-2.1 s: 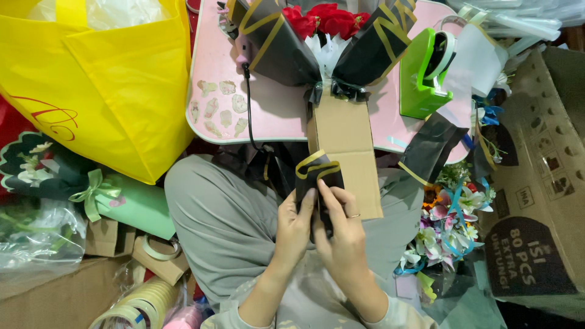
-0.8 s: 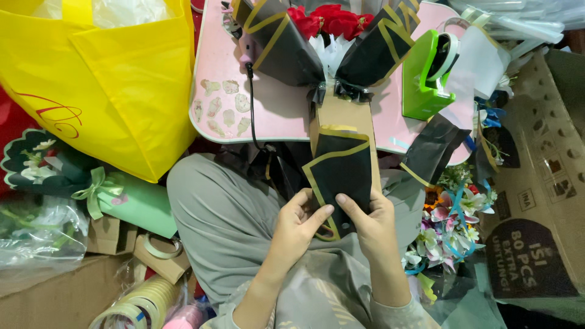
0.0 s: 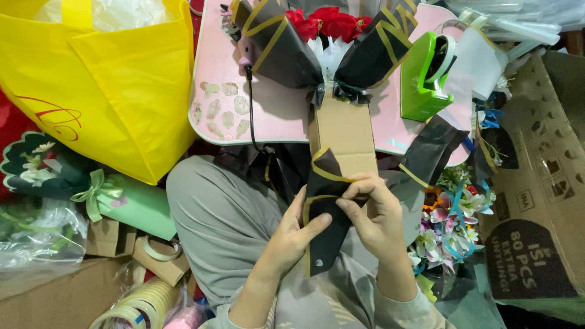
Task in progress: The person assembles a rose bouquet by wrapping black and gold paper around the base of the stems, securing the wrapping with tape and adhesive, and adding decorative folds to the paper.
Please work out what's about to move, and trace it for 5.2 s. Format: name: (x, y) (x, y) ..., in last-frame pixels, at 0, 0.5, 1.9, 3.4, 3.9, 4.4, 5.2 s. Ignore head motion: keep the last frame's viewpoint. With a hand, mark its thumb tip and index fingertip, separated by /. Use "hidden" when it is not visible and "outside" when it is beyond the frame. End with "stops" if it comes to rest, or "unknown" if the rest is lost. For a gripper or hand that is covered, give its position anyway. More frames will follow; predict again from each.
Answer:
folded black paper with gold trim: (326, 208) (327, 206) (294, 196) (307, 194) (340, 185) (339, 180) (363, 187)
red rose bouquet on cardboard base: (334, 88) (334, 88) (346, 102) (338, 93) stops
left hand: (329, 214)/(331, 185) (327, 212)/(333, 196) (287, 197)/(296, 187) (302, 198)/(310, 179) (338, 199)/(339, 176) (334, 211)/(333, 206) (335, 216)/(337, 215)
right hand: (344, 196)/(349, 197) (336, 190)/(343, 193) (322, 195)/(373, 161) (342, 194)/(357, 163) (335, 213)/(333, 200) (341, 208)/(347, 197) (344, 216)/(345, 201)

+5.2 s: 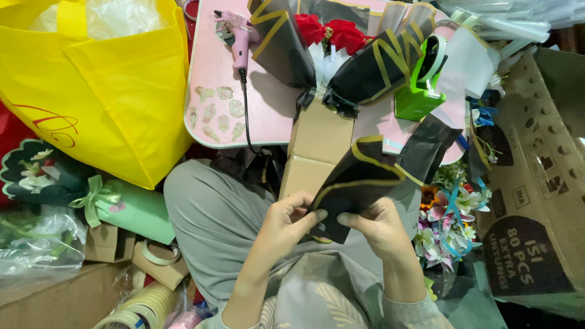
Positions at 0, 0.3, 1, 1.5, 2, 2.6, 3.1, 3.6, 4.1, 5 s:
folded black paper with gold trim: (355, 187) (360, 183) (351, 184) (357, 181) (354, 221) (353, 216) (348, 215) (258, 113) (289, 41) (295, 50)
red rose bouquet on cardboard base: (326, 93) (326, 93) (326, 93) (326, 93) (326, 93) (326, 93) (326, 93) (329, 94) (312, 102) (317, 87)
left hand: (327, 217)/(330, 215) (332, 212)/(333, 216) (332, 216)/(328, 220) (323, 220)/(313, 218) (331, 239)/(310, 237) (326, 234)/(315, 237) (327, 234)/(302, 237) (271, 149)/(266, 144) (297, 71)/(291, 74) (301, 85)/(284, 84)
right hand: (338, 216)/(337, 202) (337, 213)/(337, 198) (334, 212)/(343, 185) (359, 204)/(348, 202) (361, 198)/(351, 190) (358, 191)/(333, 165) (351, 188)/(333, 168) (340, 161)/(351, 157) (290, 165)/(302, 163) (314, 121)/(307, 85)

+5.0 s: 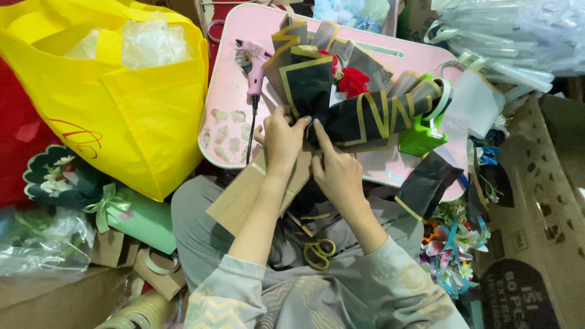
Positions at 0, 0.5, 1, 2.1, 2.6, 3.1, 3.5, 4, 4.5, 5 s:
folded black paper with gold trim: (307, 90) (314, 85) (319, 90) (311, 88) (312, 88) (309, 91) (312, 91) (305, 95) (307, 76) (312, 71)
left hand: (311, 120)/(294, 117) (312, 116)/(299, 112) (309, 125)/(294, 109) (314, 119)/(307, 124) (316, 124)/(307, 124) (316, 125)/(305, 128) (318, 128)/(304, 129) (307, 126)/(305, 130) (320, 131)/(305, 130) (310, 132)/(305, 130)
right hand: (319, 155)/(315, 123) (322, 151)/(316, 116) (323, 153)/(318, 125) (320, 156)/(317, 132) (326, 159)/(320, 134) (321, 161)/(317, 135) (345, 144)/(327, 129) (316, 79)/(307, 69) (308, 114)/(312, 107) (302, 109)/(303, 109)

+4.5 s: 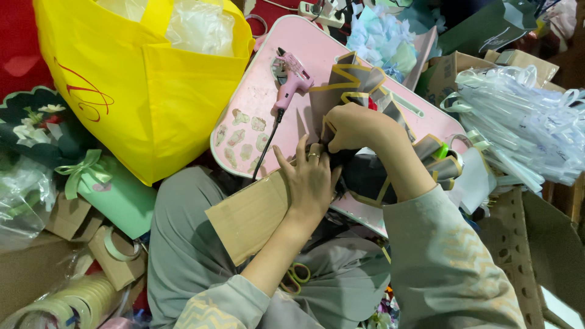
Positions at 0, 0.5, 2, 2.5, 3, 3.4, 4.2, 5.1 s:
folded black paper with gold trim: (346, 110) (353, 107) (342, 144) (344, 138) (345, 125) stops
left hand: (339, 166)/(325, 160) (328, 163)/(325, 160) (331, 159)/(328, 165) (329, 160)/(330, 161) (322, 161)/(329, 161) stops
right hand: (335, 147)/(341, 141) (333, 142)/(331, 139) (322, 128)/(324, 129) (328, 122)/(328, 127) (362, 135)/(359, 130) (365, 99)/(361, 103) (355, 96)/(347, 89) (357, 84)/(367, 96)

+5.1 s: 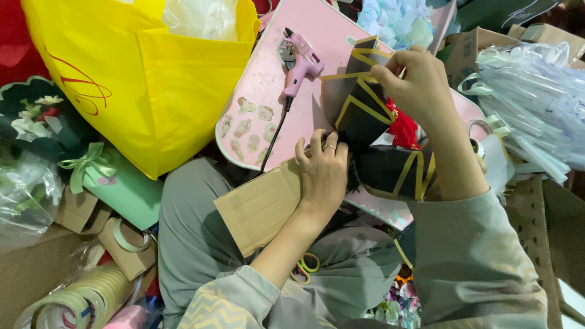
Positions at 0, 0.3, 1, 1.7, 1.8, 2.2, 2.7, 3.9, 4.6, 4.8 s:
folded black paper with gold trim: (407, 247) (407, 247) (407, 247) (407, 247) (407, 247) (407, 247) (423, 237) hidden hidden hidden
left hand: (335, 154)/(343, 153) (334, 155)/(343, 151) (351, 155)/(345, 153) (350, 157)/(344, 156) (349, 157)/(344, 156) (350, 158)/(344, 157) (347, 158)/(344, 158) (336, 152)/(337, 136) (340, 154)/(341, 144) (343, 163)/(340, 147)
right hand: (374, 70)/(385, 83) (390, 80)/(398, 93) (459, 201)/(499, 188) (468, 189)/(494, 187) (484, 189)/(497, 186) (488, 186)/(510, 179) (453, 214)/(457, 216) (351, 154)/(344, 141) (355, 154)/(344, 150) (354, 154)/(349, 154)

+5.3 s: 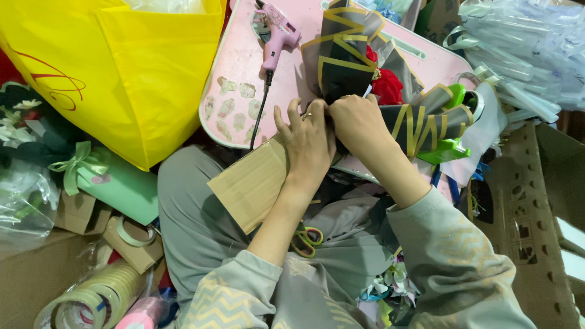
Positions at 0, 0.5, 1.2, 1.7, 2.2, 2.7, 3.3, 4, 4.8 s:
left hand: (327, 133)/(325, 113) (322, 129)/(323, 115) (324, 124)/(325, 116) (328, 127)/(324, 118) (320, 120)/(323, 118) (315, 119)/(322, 117) (324, 120)/(323, 116) (327, 128)/(324, 116) (317, 124)/(324, 118)
right hand: (341, 118)/(340, 123) (340, 118)/(334, 110) (339, 119)/(340, 104) (347, 122)/(344, 107) (339, 130)/(335, 116) (348, 137)/(338, 129) (345, 147)/(340, 132) (356, 184)/(347, 159) (356, 77)/(352, 53)

